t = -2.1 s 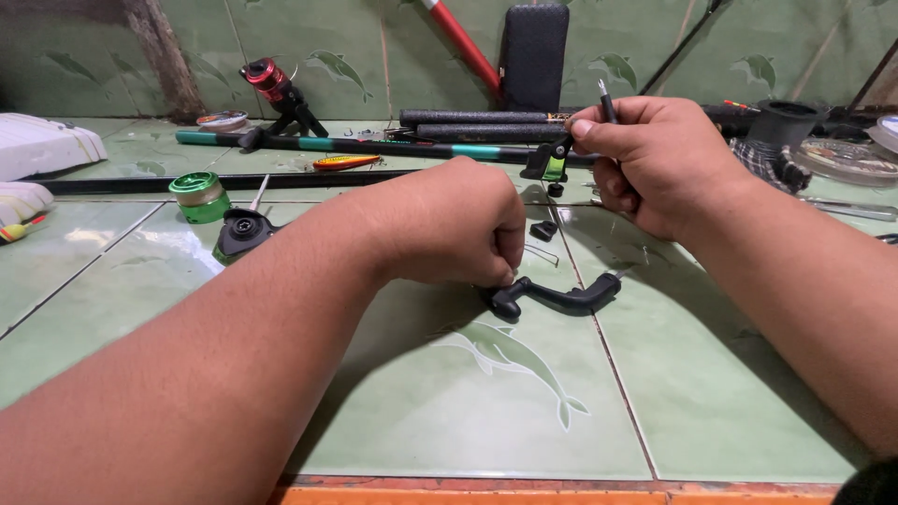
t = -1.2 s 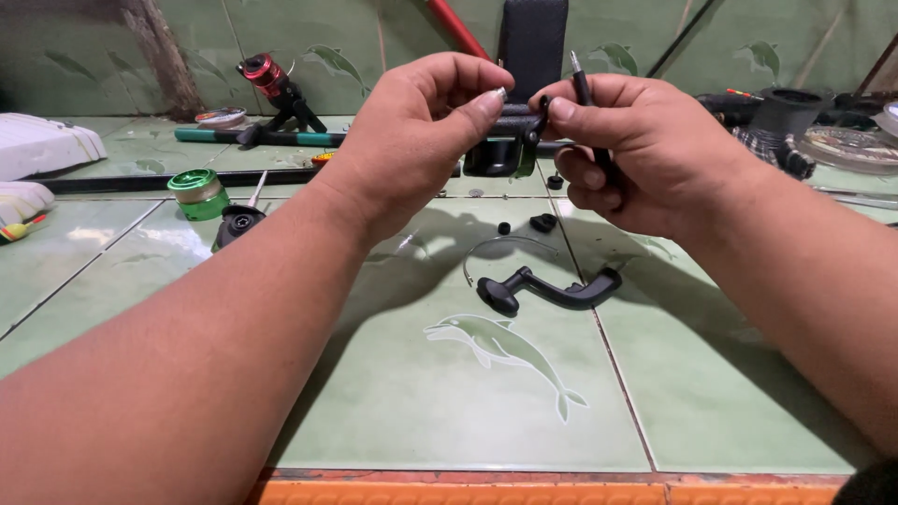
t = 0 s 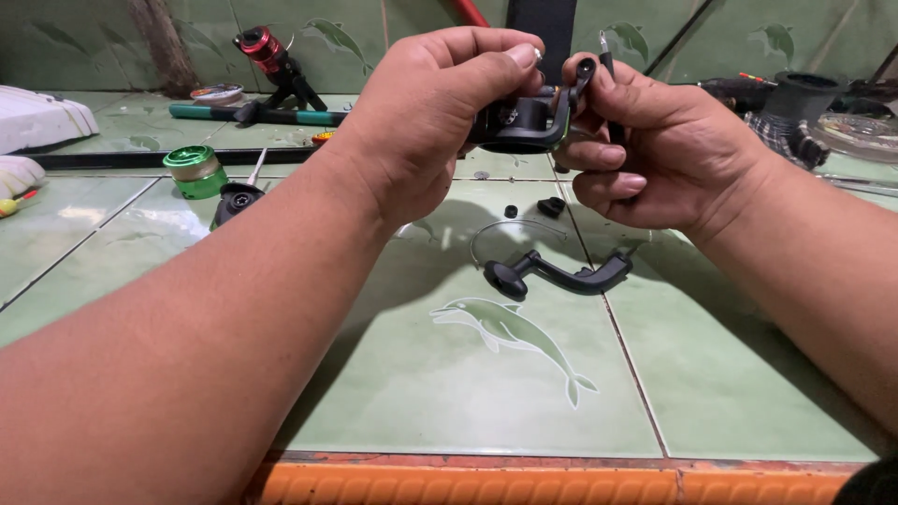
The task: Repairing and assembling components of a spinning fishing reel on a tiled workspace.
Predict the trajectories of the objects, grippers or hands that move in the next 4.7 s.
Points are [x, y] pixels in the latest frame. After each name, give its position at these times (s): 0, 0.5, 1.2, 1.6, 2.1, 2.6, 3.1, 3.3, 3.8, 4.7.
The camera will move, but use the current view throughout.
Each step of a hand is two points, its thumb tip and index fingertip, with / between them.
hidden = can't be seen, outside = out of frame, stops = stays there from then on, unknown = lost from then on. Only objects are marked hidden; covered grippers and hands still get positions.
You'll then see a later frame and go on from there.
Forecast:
black and green reel rotor: [526, 116] [521, 111] [519, 114] [522, 110] [532, 104] [538, 103] [536, 104] [534, 107] [529, 114] [518, 86]
black precision screwdriver: [612, 98] [611, 92] [615, 93] [618, 99] [620, 105] [616, 107] [618, 76] [619, 69] [621, 62] [635, 44]
small silver line roller: [537, 53] [523, 57] [519, 38] [530, 45] [540, 46] [541, 44] [550, 47] [550, 47] [550, 56] [544, 50]
left hand: [533, 54]/[541, 49] [521, 53]/[541, 62] [505, 19]/[533, 50] [524, 37]/[546, 52] [538, 42]/[557, 53] [537, 38]/[551, 51] [545, 41]/[555, 56] [546, 48]/[556, 54] [544, 50]/[553, 64] [554, 79]/[549, 38]
right hand: [594, 77]/[578, 71] [565, 71]/[564, 67] [565, 66]/[564, 67] [567, 58]/[566, 59] [572, 50]/[588, 56] [588, 56]/[597, 56] [567, 53]/[574, 47] [560, 55]/[570, 55] [554, 65]/[570, 68] [553, 58]/[579, 55]

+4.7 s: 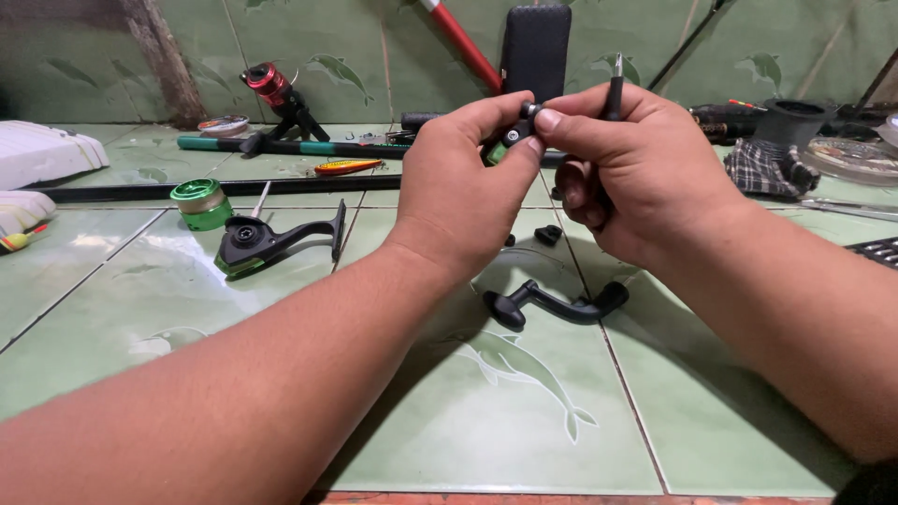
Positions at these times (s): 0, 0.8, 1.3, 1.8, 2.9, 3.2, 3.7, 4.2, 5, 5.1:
black and green reel rotor: [508, 140] [471, 134] stops
black precision screwdriver: [613, 107] [530, 147] [530, 145] [532, 142] [542, 148] [540, 148] [534, 143] stops
small silver line roller: [530, 109] [499, 115] [500, 117] [496, 114] [499, 118] [501, 121] [502, 117] stops
left hand: [540, 136]/[536, 97] [494, 135]/[501, 114] [497, 138]/[504, 113] [493, 137]/[503, 105] [495, 133]/[505, 105] [495, 136]/[507, 109] [495, 135]/[512, 105] stops
right hand: [539, 117]/[563, 114] [533, 160]/[528, 153] [534, 159]/[532, 153] [546, 140]/[534, 170] [533, 165]/[539, 150] [553, 141]/[544, 162] [548, 145]/[540, 166] [549, 148]/[543, 165] [536, 164]/[544, 160] [542, 156]/[549, 163]

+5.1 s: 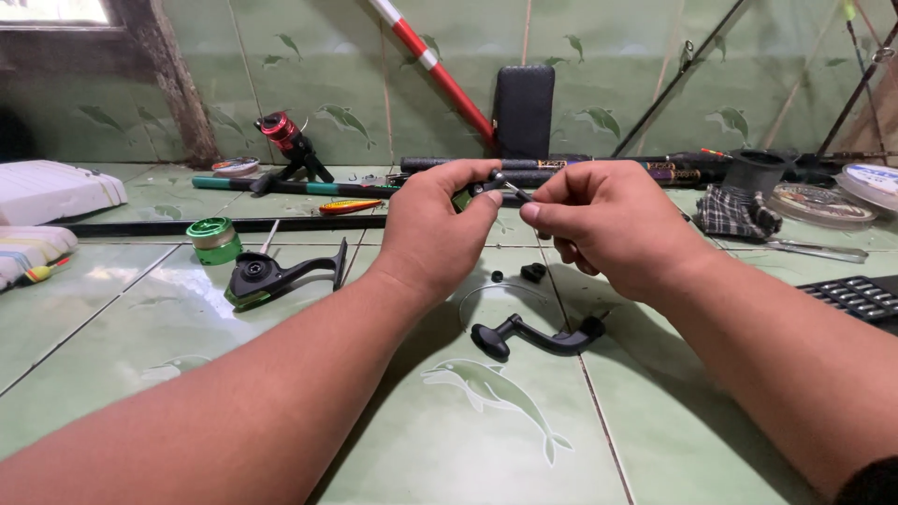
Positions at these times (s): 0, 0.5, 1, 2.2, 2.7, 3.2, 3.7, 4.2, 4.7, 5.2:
black and green reel rotor: [470, 194] [474, 191] [473, 195] [471, 200] [473, 193] [454, 205] [457, 220] [455, 213] [454, 206] [460, 213]
black precision screwdriver: [526, 198] [531, 182] [518, 189] [517, 197] [557, 225] [552, 253] [561, 273] [563, 277] stops
curved metal bail wire: [492, 286] [492, 286] [492, 286] [492, 286] [492, 286] [492, 286] [492, 286] [486, 292] [537, 201] [589, 121]
small silver line roller: [498, 175] [499, 174] [497, 177] [498, 183] [498, 174] [461, 161] [463, 161] hidden hidden hidden
left hand: [491, 194]/[504, 165] [492, 190]/[503, 164] [492, 189]/[500, 163] [491, 191]/[504, 167] [489, 190]/[505, 163] [461, 175]/[461, 170] [449, 173]/[475, 166] [442, 153]/[461, 158] [436, 158]/[462, 165] [467, 180]/[490, 188]
right hand: [531, 212]/[537, 218] [529, 218]/[536, 213] [524, 202]/[518, 206] [527, 212]/[526, 218] [529, 202]/[528, 204] [563, 260]/[552, 259] [547, 250]/[539, 238] [512, 295]/[508, 289] [565, 214]/[557, 219] [575, 166]/[571, 167]

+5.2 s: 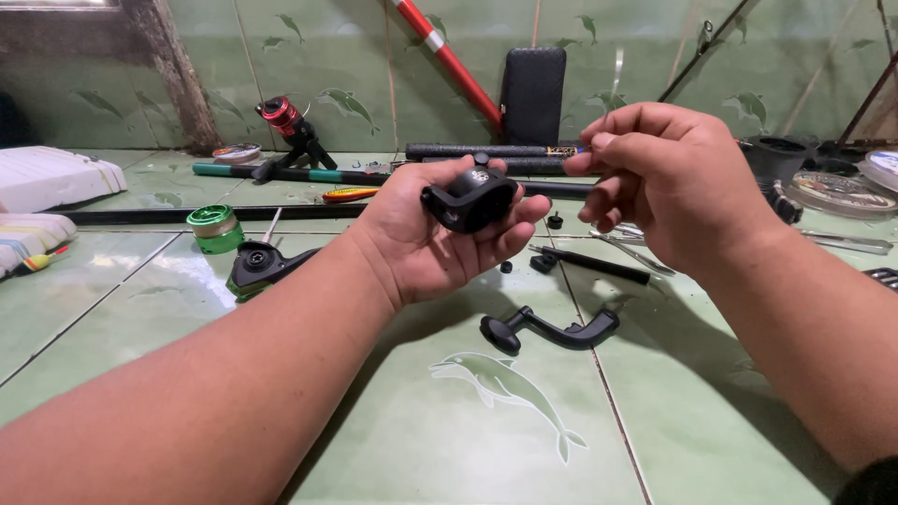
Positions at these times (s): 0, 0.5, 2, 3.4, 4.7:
black and green reel rotor: [470, 198] [467, 191] [496, 213] [504, 212] [519, 240]
curved metal bail wire: [613, 93] [571, 104] [546, 136] [532, 153] [550, 219]
left hand: [477, 162]/[502, 170] [475, 146]/[497, 150] [450, 153]/[516, 150] [459, 154]/[520, 146] [531, 232]/[544, 216]
right hand: [595, 145]/[591, 146] [565, 158]/[569, 181] [569, 155]/[538, 138] [568, 169]/[517, 157] [560, 208]/[567, 217]

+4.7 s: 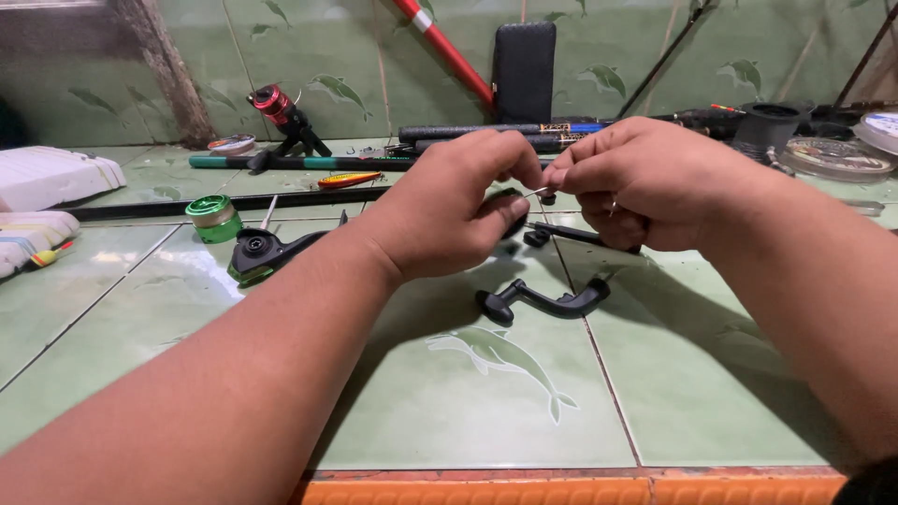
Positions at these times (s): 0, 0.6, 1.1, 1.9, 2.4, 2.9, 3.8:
black and green reel rotor: [508, 213] [499, 186] [485, 185] [490, 164] [504, 175] [506, 185] [483, 179]
curved metal bail wire: [540, 191] [540, 157] [579, 124] [530, 163] [581, 193] [533, 139] [598, 69]
left hand: [520, 205]/[533, 188] [510, 152]/[508, 157] [494, 127]/[502, 151] [513, 160]/[523, 144] [518, 136]/[527, 137] [516, 127]/[526, 144] [478, 126]/[502, 129]
right hand: [550, 180]/[558, 189] [551, 150]/[544, 155] [603, 55]/[534, 139] [534, 170]/[552, 182] [529, 141]/[549, 167] [529, 124]/[547, 146] [571, 98]/[541, 98]

